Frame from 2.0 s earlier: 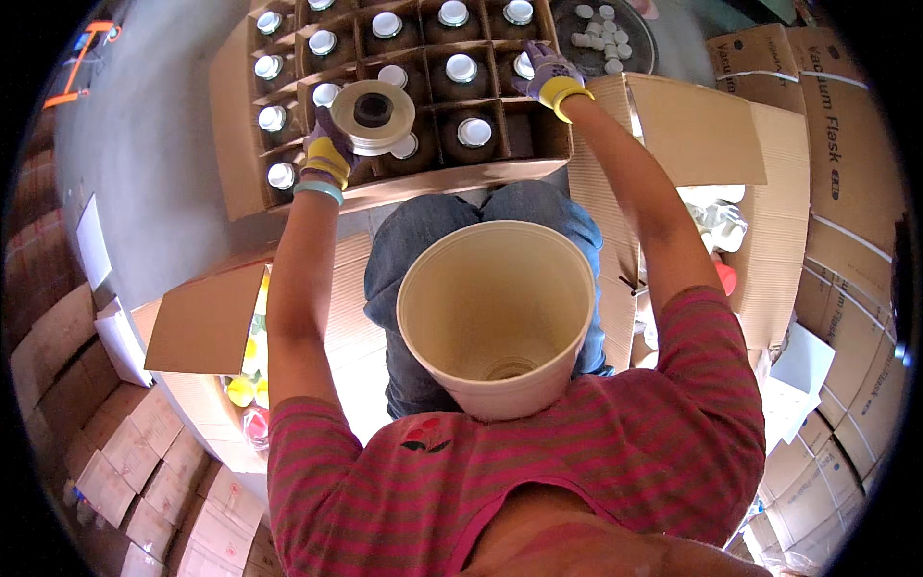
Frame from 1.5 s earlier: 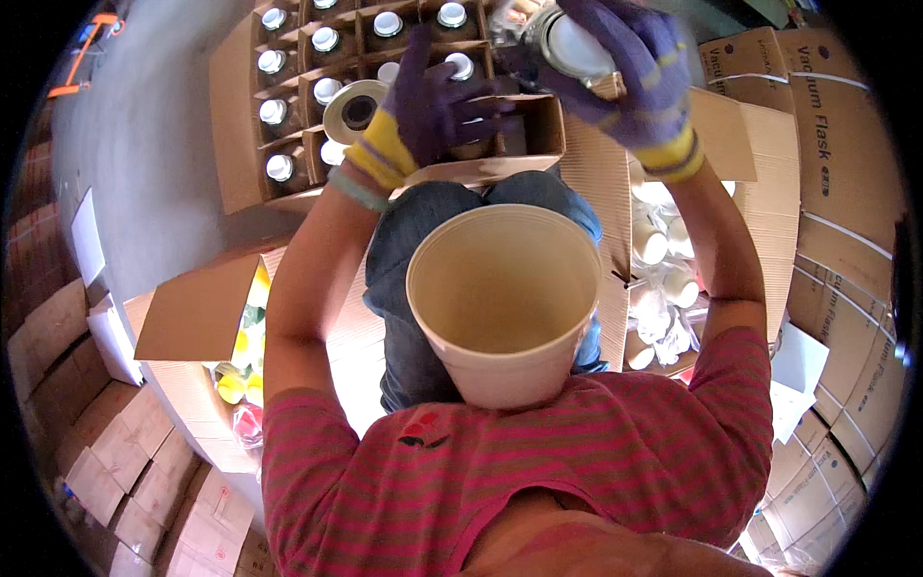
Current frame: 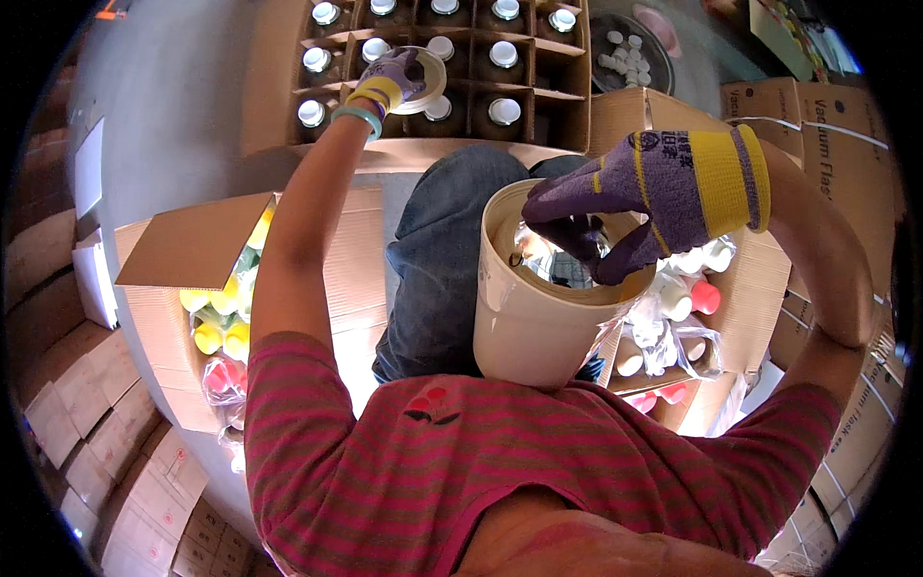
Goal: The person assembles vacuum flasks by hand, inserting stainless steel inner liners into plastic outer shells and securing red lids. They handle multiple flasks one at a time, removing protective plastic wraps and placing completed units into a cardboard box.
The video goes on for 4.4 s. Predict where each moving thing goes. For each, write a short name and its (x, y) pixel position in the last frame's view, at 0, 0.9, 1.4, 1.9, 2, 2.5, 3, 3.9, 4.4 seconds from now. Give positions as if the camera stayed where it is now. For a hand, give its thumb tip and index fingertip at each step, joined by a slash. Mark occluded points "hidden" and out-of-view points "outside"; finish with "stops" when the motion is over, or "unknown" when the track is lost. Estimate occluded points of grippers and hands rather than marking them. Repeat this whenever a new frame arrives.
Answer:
cream plastic flask shell: (551, 296) (551, 296) (551, 296) (551, 296) (551, 296) (551, 296) (551, 296) (553, 328) (560, 330)
cream round flask base cap: (411, 79) (539, 104) (603, 78) (605, 91) (587, 98) (647, 112) (630, 148) (581, 237) (579, 226)
left hand: (422, 81)/(415, 49) (483, 87)/(519, 43) (580, 24)/outside (595, 87)/(578, 2) (572, 95)/(582, 12) (568, 74)/outside (560, 157)/(622, 144) (515, 211)/(565, 202) (494, 172)/(507, 107)
right hand: (603, 279)/(533, 218) (568, 109)/outside (618, 67)/outside (718, 29)/outside (643, 85)/outside (722, 25)/outside (701, 48)/(637, 49) (643, 298)/(611, 239) (673, 223)/(620, 176)

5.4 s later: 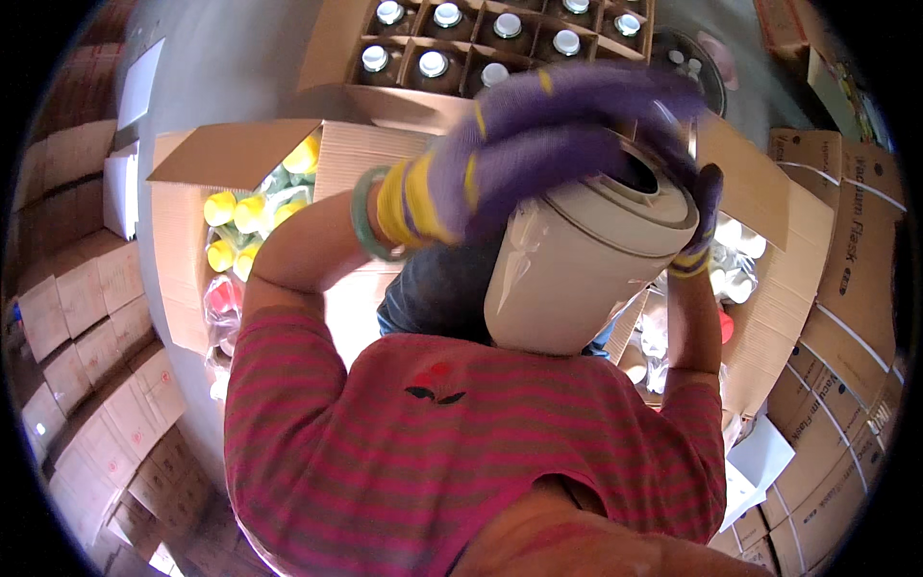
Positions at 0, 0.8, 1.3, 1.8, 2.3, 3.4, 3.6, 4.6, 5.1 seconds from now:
cream plastic flask shell: (574, 267) (571, 274) (559, 279) (568, 270) (590, 315) (563, 359) (568, 355) (569, 373) (564, 366)
cream round flask base cap: (623, 185) (598, 192) (587, 180) (599, 181) (637, 245) (591, 341) (585, 341) (629, 353) (633, 340)
left hand: (608, 170)/(654, 129) (568, 145)/(617, 118) (557, 167)/(594, 109) (561, 125)/(612, 73) (589, 204)/(599, 127) (573, 357)/(584, 292) (560, 344)/(580, 298) (620, 356)/(646, 361) (623, 352)/(657, 337)
right hand: (698, 173)/(670, 126) (674, 209)/(644, 169) (647, 220)/(623, 182) (653, 205)/(608, 161) (641, 242)/(616, 179) (558, 379)/(585, 348) (567, 391)/(593, 362) (656, 324)/(671, 306) (657, 322)/(673, 311)

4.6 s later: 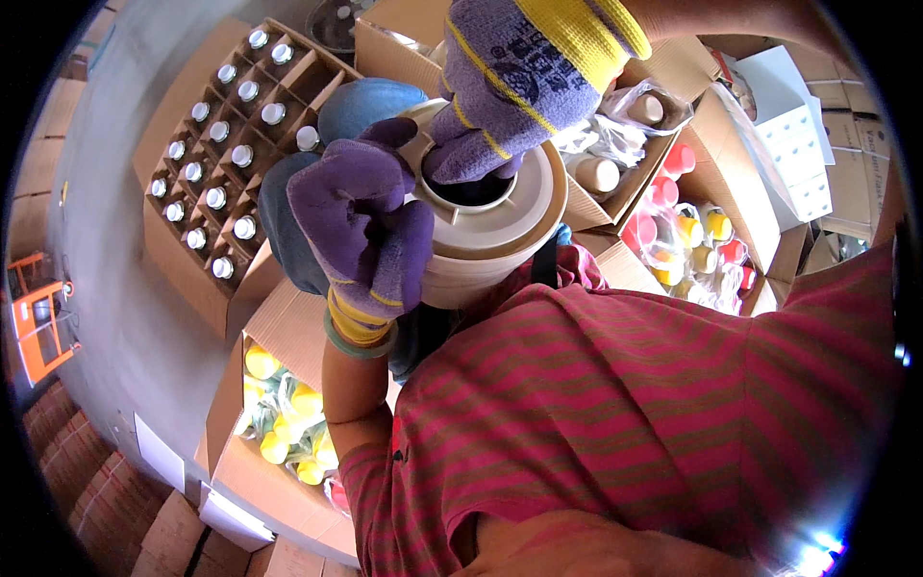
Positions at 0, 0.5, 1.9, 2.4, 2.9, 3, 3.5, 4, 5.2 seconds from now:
cream plastic flask shell: (476, 252) (468, 253) (469, 219) (373, 275) (361, 240) (372, 208) (367, 205) (367, 205) (443, 87)
cream round flask base cap: (479, 180) (467, 172) (466, 151) (295, 290) (276, 242) (309, 168) (311, 147) (311, 147) hidden
clear plastic bag: hidden hidden hidden (436, 213) (267, 112) (204, 93) (204, 99) (312, 178) (483, 48)
left hand: (414, 201)/(373, 184) (403, 197)/(366, 163) (388, 150)/(377, 139) (248, 326)/(211, 301) (226, 271)/(212, 242) (252, 201)/(240, 175) (199, 119)/(187, 112) (368, 293)/(351, 280) (399, 150)/(330, 97)
right hand: (472, 139)/(470, 116) (471, 138)/(477, 114) (428, 149)/(392, 131) (372, 162)/(320, 128) (252, 24)/(258, 21) outside (240, 37)/(223, 15) (458, 173)/(446, 161) (473, 136)/(467, 116)

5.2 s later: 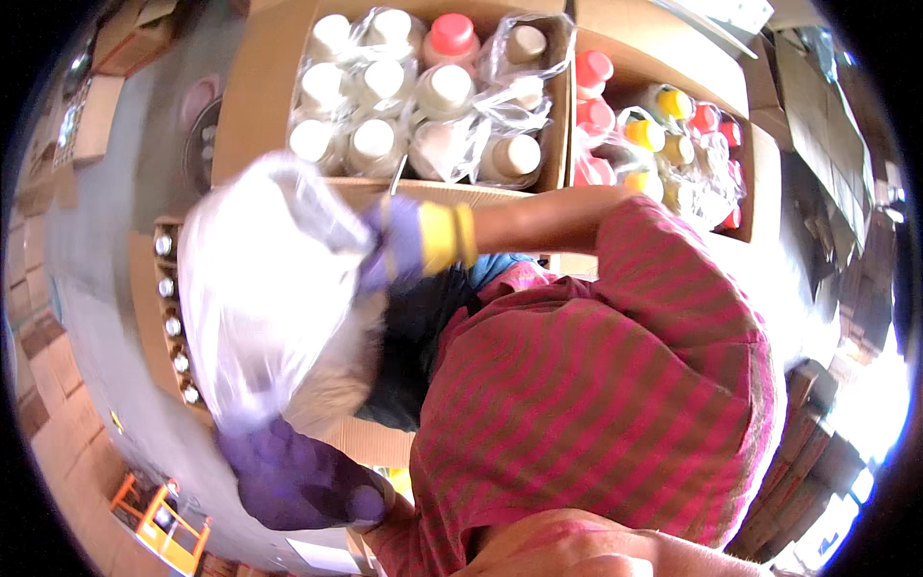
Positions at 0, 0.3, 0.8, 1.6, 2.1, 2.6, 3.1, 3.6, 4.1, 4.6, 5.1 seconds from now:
cream plastic flask shell: (288, 310) (618, 46) (678, 92) (627, 91) (645, 94) (704, 111) hidden hidden hidden hidden hidden
clear plastic bag: (274, 281) (638, 51) (685, 93) (628, 88) (646, 92) (705, 109) hidden hidden hidden hidden hidden
pink plastic flask shell: hidden hidden (580, 90) (580, 90) (615, 52) (252, 275) (337, 366) (381, 392) (381, 389) (402, 366) (410, 369)
red round flask base cap: hidden hidden hidden hidden hidden hidden (252, 386) (279, 412) (268, 410) (275, 389) (283, 383)
red cup lid: (593, 68) (593, 68) (593, 68) (593, 68) (631, 8) (554, 145) (393, 415) hidden hidden hidden hidden
left hand: (300, 441)/(238, 411) (238, 349)/(202, 310) (277, 357)/(231, 310) (312, 369)/(268, 338) (309, 367)/(272, 330) (271, 278)/(229, 260) (255, 385)/(250, 367) unknown
right hand: (353, 288)/(338, 263) (664, 82)/(668, 74) (677, 122)/(682, 129) (597, 101)/(601, 96) (633, 61)/(643, 53) (373, 311)/(355, 266) (255, 380)/(224, 381) (269, 363)/(243, 361) (269, 372)/(220, 347) (248, 347)/(236, 334) (233, 366)/(237, 371)

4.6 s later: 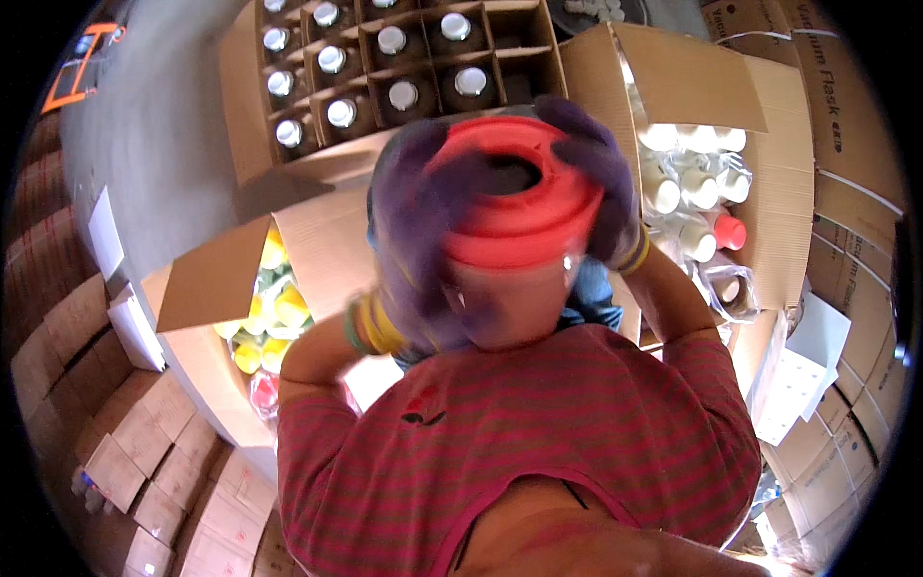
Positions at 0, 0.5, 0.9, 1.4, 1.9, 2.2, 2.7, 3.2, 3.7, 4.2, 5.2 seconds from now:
pink plastic flask shell: (512, 300) (505, 306) (525, 250) (525, 250) (525, 250) (525, 250) (525, 250) (525, 250) (525, 250) (528, 249) (545, 283)
red round flask base cap: (512, 188) (516, 196) (505, 199) (509, 197) (378, 58) (375, 86) stops
silver inner liner: (454, 30) (454, 30) (454, 30) (454, 30) (454, 30) (453, 35) (454, 33) (442, 14) (544, 136) (529, 201) (569, 244)
right hand: (582, 155)/(552, 108) (597, 156)/(522, 121) (535, 129)/(520, 74) (573, 115)/(526, 81) (457, 5)/outside (452, 53)/(449, 15) (451, 50)/(451, 9) (496, 75)/outside (590, 196)/(573, 62) (555, 236)/(521, 131) (620, 272)/(545, 223)

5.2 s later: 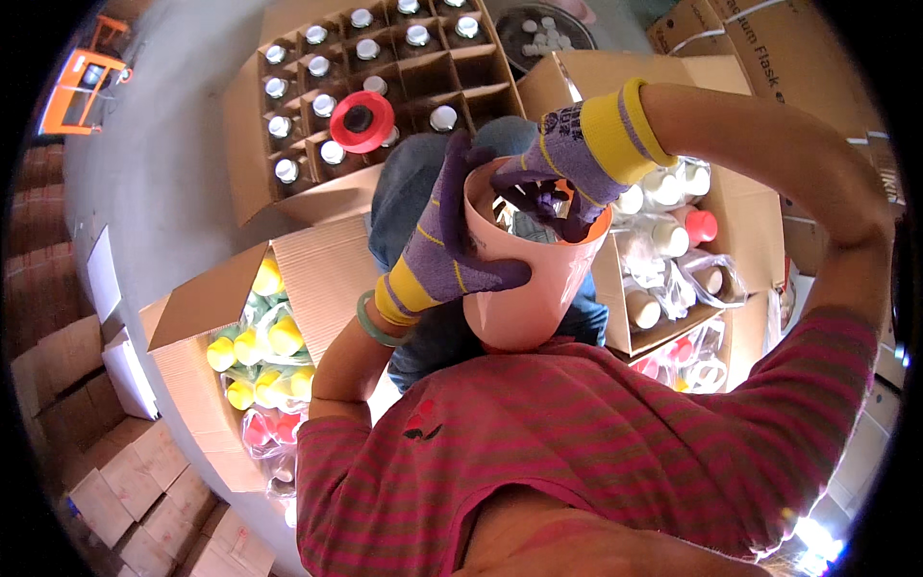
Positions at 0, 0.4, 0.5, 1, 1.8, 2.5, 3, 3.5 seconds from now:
pink plastic flask shell: (525, 274) (543, 292) (532, 276) (572, 195) (632, 185) (609, 199) (512, 225) (514, 242)
silver inner liner: (534, 209) (557, 241) (545, 213) (578, 203) (612, 193) (560, 187) (503, 184) (500, 201)
red cup lid: hidden hidden hidden (485, 299) (444, 271) (488, 253) hidden hidden
left hand: (526, 280)/(469, 132) (546, 302)/(503, 148) (535, 267)/(493, 138) (472, 317)/(421, 226) (444, 337)/(359, 210) (508, 296)/(439, 194) (435, 294)/(441, 266) (377, 114)/(367, 94)
right hand: (583, 228)/(511, 199) (587, 246)/(537, 219) (558, 232)/(517, 196) (640, 177)/(627, 134) (699, 176)/(657, 164) (691, 182)/(663, 172) (534, 255)/(506, 185) (525, 212)/(492, 127)

